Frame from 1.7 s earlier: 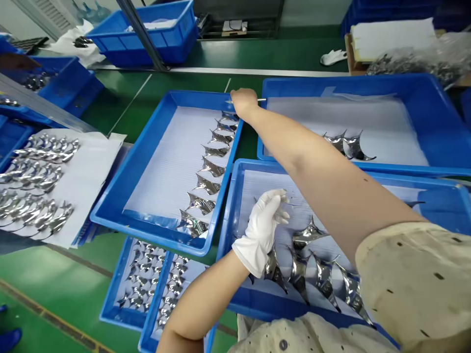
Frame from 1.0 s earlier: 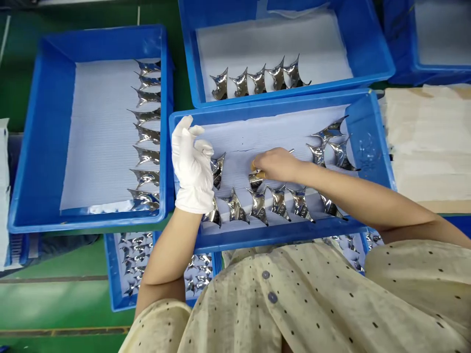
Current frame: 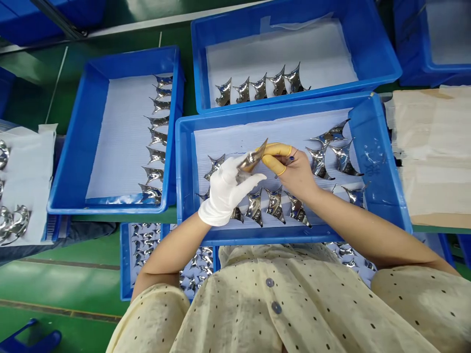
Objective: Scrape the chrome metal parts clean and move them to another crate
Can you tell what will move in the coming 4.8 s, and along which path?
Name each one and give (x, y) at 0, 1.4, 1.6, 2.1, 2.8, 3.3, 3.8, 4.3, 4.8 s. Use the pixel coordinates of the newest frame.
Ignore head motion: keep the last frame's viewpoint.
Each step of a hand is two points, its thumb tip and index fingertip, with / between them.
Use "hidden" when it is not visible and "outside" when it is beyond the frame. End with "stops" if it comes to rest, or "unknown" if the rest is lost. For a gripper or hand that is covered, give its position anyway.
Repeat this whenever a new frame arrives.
pointed chrome metal part: (252, 160) (255, 162) (255, 164) (258, 164) (261, 169) (265, 172) (266, 171) (269, 173) (234, 169)
slim scraper knife: (291, 158) (296, 167) (295, 169) (299, 171) (300, 176) (300, 182) (299, 180) (300, 184) (300, 165)
left hand: (263, 176)/(251, 160) (246, 163)/(245, 176) (245, 162)/(244, 173) (251, 163)/(250, 176) (255, 165)/(254, 176) (256, 165)/(255, 178) (257, 165)/(254, 177) (259, 166)/(253, 177) (231, 149)/(229, 166)
right hand: (259, 159)/(260, 159) (261, 172)/(258, 150) (258, 178)/(255, 153) (259, 175)/(257, 163) (259, 179)/(258, 171) (258, 183)/(257, 176) (257, 181)/(257, 177) (259, 183)/(260, 180) (268, 166)/(263, 155)

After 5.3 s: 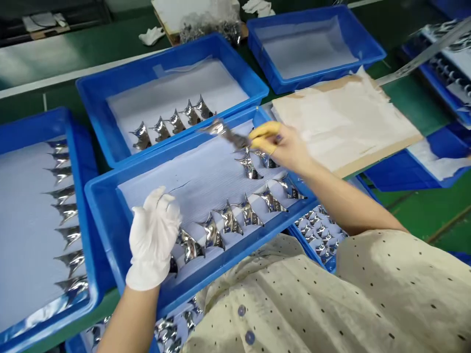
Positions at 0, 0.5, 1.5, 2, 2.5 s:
pointed chrome metal part: (224, 132) (254, 81) (132, 225) (135, 226) (138, 226)
slim scraper knife: (279, 139) (286, 96) (195, 190) (196, 194) (198, 194)
left hand: (132, 207)/(159, 190) (150, 194)/(164, 190) (152, 202)/(172, 214) (155, 205)/(173, 219) (154, 204)/(169, 221)
right hand: (248, 145)/(249, 141) (265, 100)/(270, 97) (164, 215)/(168, 206) (165, 217)/(170, 210) (168, 216)/(171, 211)

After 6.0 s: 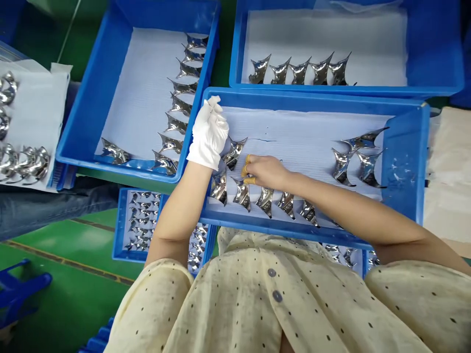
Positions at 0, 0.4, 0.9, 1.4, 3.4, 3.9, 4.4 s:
pointed chrome metal part: (243, 192) (287, 161) (286, 139) (284, 139) (151, 69) (119, 133) (126, 135)
slim scraper knife: hidden (336, 143) (338, 134) (334, 134) (218, 88) hidden hidden
right hand: (247, 181)/(244, 178) (296, 138)/(296, 133) (299, 129)/(293, 133) (292, 131)/(283, 132) (193, 103)/(193, 104) (130, 137)/(128, 131) (244, 146)/(244, 135)

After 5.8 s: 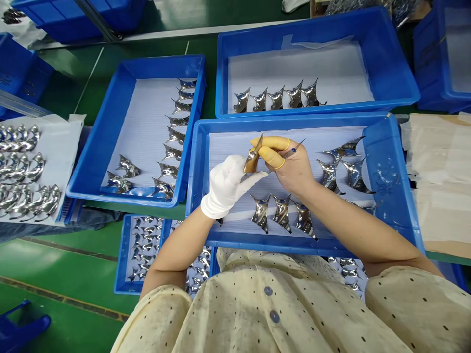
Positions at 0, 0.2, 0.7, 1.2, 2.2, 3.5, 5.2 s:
pointed chrome metal part: (252, 158) (252, 159) (239, 149) (243, 161) (244, 160) (247, 155) (127, 154)
slim scraper knife: (291, 152) (293, 152) (280, 144) (275, 156) hidden (294, 136) hidden
left hand: (267, 173)/(253, 164) (263, 171)/(253, 159) (237, 153)/(245, 149) (240, 156)/(245, 157) (241, 154)/(245, 157) (235, 147)/(243, 174) unknown
right hand: (258, 148)/(252, 147) (258, 150)/(253, 148) (264, 146)/(261, 131) (258, 161)/(237, 150) (253, 161)/(247, 159) (260, 130)/(259, 132) (139, 151)/(138, 149)

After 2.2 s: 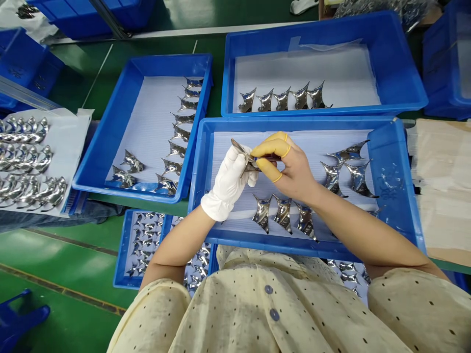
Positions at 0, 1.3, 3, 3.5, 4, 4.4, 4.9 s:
pointed chrome metal part: (249, 159) (253, 153) (132, 150) stops
pointed chrome metal part: (220, 213) (220, 213) (220, 213) (220, 213) (233, 190) (253, 144) (259, 153)
left hand: (247, 153)/(249, 156) (241, 145)/(247, 173) unknown
right hand: (258, 160)/(252, 158) (266, 129)/(265, 131) (144, 147)/(143, 145) (212, 168)/(220, 169) (235, 175)/(230, 175) (265, 150)/(262, 129) (264, 147)/(262, 146)

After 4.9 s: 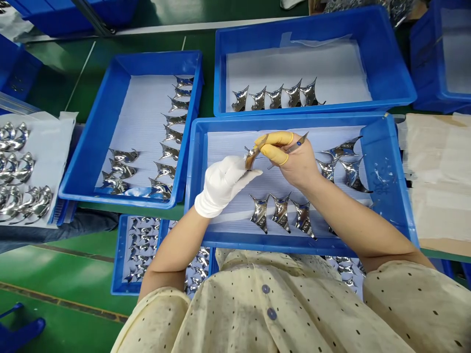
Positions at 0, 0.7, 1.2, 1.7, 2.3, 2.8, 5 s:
pointed chrome metal part: (254, 155) (252, 162) (247, 164) (241, 162) (235, 149) (235, 150) (150, 151)
slim scraper knife: (296, 145) (289, 145) (287, 149) (280, 159) (280, 153) (270, 161) (242, 159)
left hand: (260, 172)/(248, 167) (256, 166)/(244, 173) (239, 145)/(244, 163) (235, 142)/(238, 158) (230, 140)/(233, 148) (224, 139)/(230, 151) (203, 134)/(211, 132)
right hand: (259, 148)/(257, 147) (256, 149)/(253, 140) (252, 151)/(251, 145) (249, 167)/(253, 164) (253, 145)/(253, 155) (245, 158)/(253, 160) (222, 173)/(233, 177)

